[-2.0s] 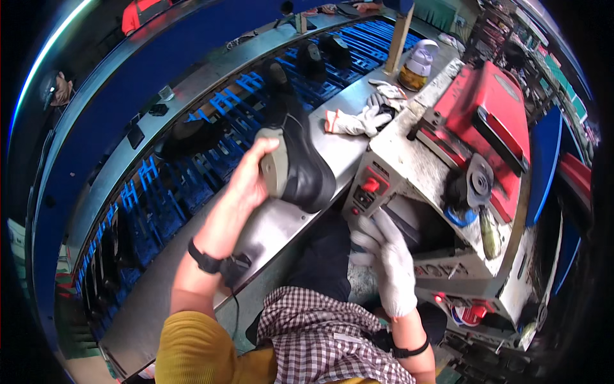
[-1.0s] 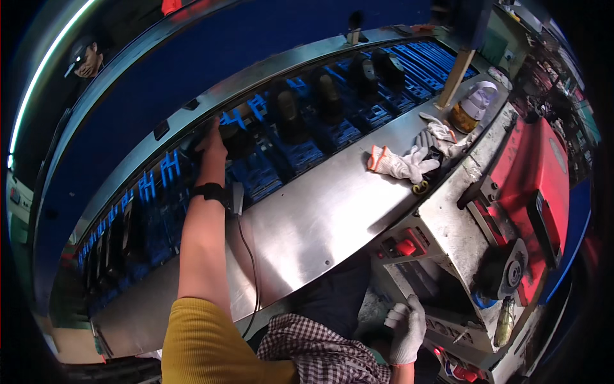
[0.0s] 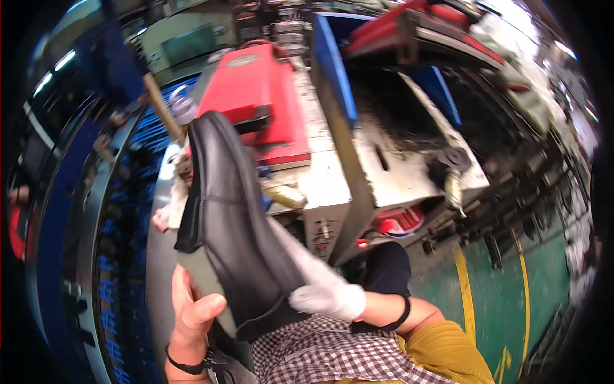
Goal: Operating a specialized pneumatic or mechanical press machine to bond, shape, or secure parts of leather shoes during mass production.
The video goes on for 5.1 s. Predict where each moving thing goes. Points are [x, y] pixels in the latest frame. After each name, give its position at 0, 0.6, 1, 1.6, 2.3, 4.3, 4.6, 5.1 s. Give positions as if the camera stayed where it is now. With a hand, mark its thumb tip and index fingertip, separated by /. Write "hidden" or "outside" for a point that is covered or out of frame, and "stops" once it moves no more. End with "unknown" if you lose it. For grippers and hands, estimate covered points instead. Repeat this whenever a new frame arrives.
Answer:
black leather shoe on last: [235, 230] [418, 104] [402, 99] hidden hidden hidden hidden hidden
red press lid with black handle: [422, 38] [422, 38] [440, 42] [430, 79] [407, 94] [401, 91] stops
cam lock lever with taped handle: [273, 192] [273, 192] [273, 192] [273, 192] [273, 192] [261, 177] [261, 179] [263, 184]
cam lock lever with taped handle: [453, 178] [453, 178] [453, 178] [458, 171] [461, 178] [465, 168] stops
left hand: [215, 296]/[211, 233] [436, 15]/outside [467, 10]/[449, 0] [458, 70]/[454, 51] [436, 137]/[444, 118] [242, 99]/[231, 87] stops
right hand: [285, 301]/[267, 219] [425, 87]/[422, 87] [401, 115]/[408, 93] [442, 199]/[444, 172] [481, 194]/[483, 182] [273, 191]/[262, 174] [274, 190]/[262, 173] [284, 179]/[264, 175]

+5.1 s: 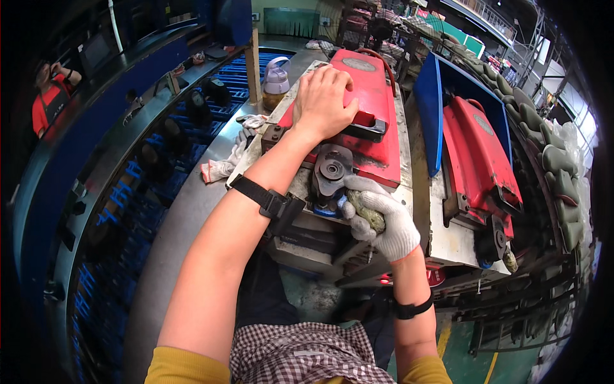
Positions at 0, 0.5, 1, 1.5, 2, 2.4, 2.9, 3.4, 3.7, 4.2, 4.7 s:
black leather shoe on last: hidden hidden hidden hidden [341, 110] [345, 114] [352, 209] [295, 285] [291, 285] [253, 276] [249, 273]
red press lid with black handle: [355, 108] [355, 108] [353, 107] [355, 108] [379, 43] [356, 46] stops
cam lock lever with taped handle: [348, 189] [337, 199] [322, 197] [309, 186] stops
left hand: [354, 99]/[348, 85] [363, 111]/[355, 101] [348, 139]/[353, 123] [345, 118]/[356, 105] [391, 20]/outside [366, 45]/outside [265, 162]/[257, 117] [260, 291]/[220, 226] [257, 289]/[224, 244] [198, 237]/[195, 221] [192, 235]/[192, 230]
right hand: [368, 194]/[348, 181] [342, 204]/[334, 197] [319, 202]/[318, 188] [277, 193]/[296, 167] [346, 132]/[351, 114] [334, 109]/[350, 89] [433, 265]/[408, 212] [375, 308]/[345, 282] [356, 291]/[328, 278] [320, 265]/[281, 265] [291, 264]/[264, 264]

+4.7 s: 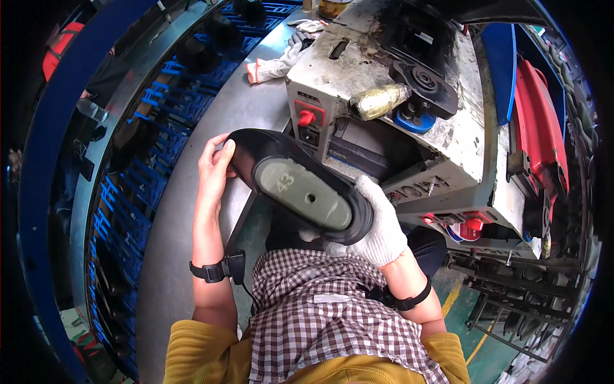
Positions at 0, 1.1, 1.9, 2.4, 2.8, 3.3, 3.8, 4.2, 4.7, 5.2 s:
black leather shoe on last: [299, 187] [259, 155] [172, 74] [182, 63] stops
black leather shoe on last: [130, 142] [130, 142] [130, 142] [130, 142] [133, 145] [202, 99] [434, 39] [418, 37] [442, 13] hidden
red press lid with black handle: [499, 10] [499, 10] [499, 10] [499, 10] [499, 10] [499, 10] [499, 10] [499, 10] outside [434, 27]
left hand: [233, 140]/[232, 134] [195, 143]/[209, 141] [182, 67]/[174, 72] [145, 101]/[121, 126] [128, 125]/[125, 158] [168, 117]/[197, 93] outside unknown
right hand: [359, 180]/[321, 177] [326, 143]/[274, 154] [324, 151]/[316, 135] [333, 158]/[328, 146] [326, 170]/[317, 154] [318, 146]/[308, 79] [474, 27]/[444, 34] [396, 17]/[415, 19] [473, 60]/[472, 42] [358, 146]/[327, 135]

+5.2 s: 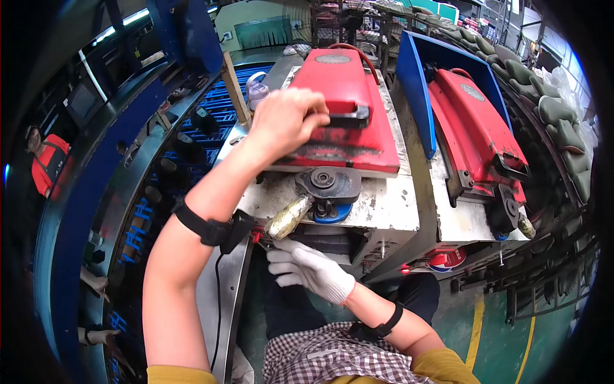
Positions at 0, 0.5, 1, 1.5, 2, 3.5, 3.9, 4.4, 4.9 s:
black leather shoe on last: hidden hidden hidden hidden [484, 149] [342, 296] [332, 299] [318, 300] [302, 288]
red press lid with black handle: [475, 130] [475, 130] [475, 130] [484, 131] [522, 109] [459, 133] stops
cam lock lever with taped handle: [305, 202] [331, 204] [345, 198] stops
cam lock lever with taped handle: [517, 215] [517, 215] [514, 217] [508, 226] stops
left hand: [324, 119]/[319, 112] [325, 135]/[318, 130] [362, 140]/[362, 114] [492, 180]/[510, 164] [528, 89]/[532, 71] [307, 312]/[288, 268] [289, 309]/[281, 281] [263, 291]/[252, 260] [228, 260]/[235, 256]
right hand: [296, 250]/[275, 245] [360, 224]/[319, 223] [521, 216]/[523, 206] [494, 250]/[509, 227] [488, 160]/[493, 143] [394, 302]/[362, 290] [387, 304]/[355, 293] [375, 304]/[351, 297] [326, 331]/[320, 289]

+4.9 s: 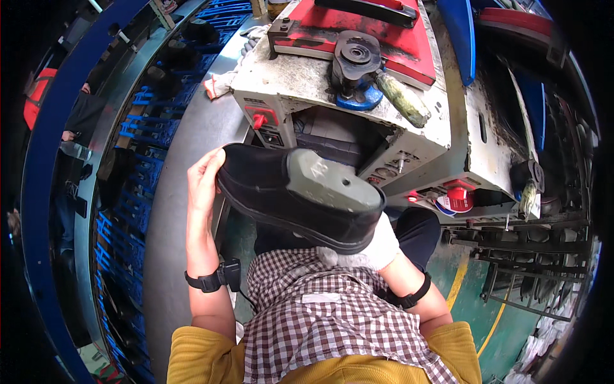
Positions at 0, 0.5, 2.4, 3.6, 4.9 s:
black leather shoe on last: [299, 197] [263, 167] [147, 109] hidden hidden
black leather shoe on last: [115, 170] [115, 170] [124, 173] [551, 121] hidden
red press lid with black handle: [523, 34] [523, 34] [523, 34] [523, 34] [538, 100]
left hand: [220, 151]/[230, 148] [201, 198]/[226, 168] [108, 167]/[113, 184] unknown
right hand: [326, 248]/[326, 194] [287, 175]/[263, 163] [308, 185]/[305, 171] [545, 113]/[535, 99] [503, 205]/[517, 192]

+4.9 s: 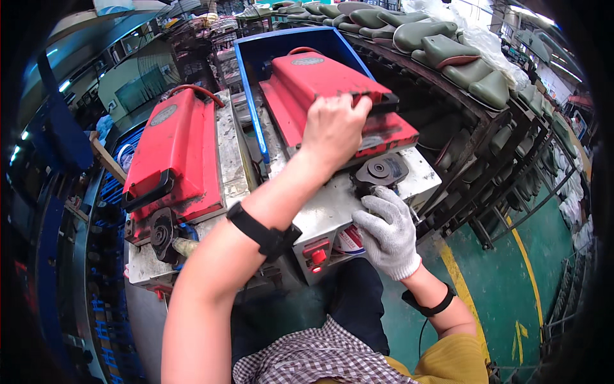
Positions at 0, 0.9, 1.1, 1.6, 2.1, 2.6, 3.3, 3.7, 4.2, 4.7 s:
black leather shoe on last: hidden hidden hidden hidden hidden hidden hidden hidden [137, 187] [167, 169]
red press lid with black handle: [175, 158] [175, 158] [175, 158] [175, 158] [175, 158] [175, 158] [176, 156] [176, 152] [156, 107] [140, 92]
cam lock lever with taped handle: [177, 242] [177, 242] [177, 242] [181, 242] [181, 242] [185, 241] [180, 255] [172, 254] [178, 253] [178, 253]
cam lock lever with taped handle: [379, 187] [396, 176] stops
left hand: [353, 115]/[360, 108] [259, 146]/[256, 133] [146, 174]/[143, 176] [166, 196]/[156, 193] [167, 195]/[156, 195] [167, 193]/[157, 194] [167, 193]/[159, 193] [160, 182]/[158, 184] [111, 98]/[106, 81] [74, 110]/[66, 81]
right hand: [364, 231]/[360, 214] [327, 236]/[315, 223] [213, 252]/[209, 226] [185, 243]/[179, 241] [184, 241]/[181, 242] [185, 237]/[182, 240] [177, 267]/[173, 257] [153, 292]/[150, 264] [175, 228]/[166, 217] [157, 184]/[168, 148]

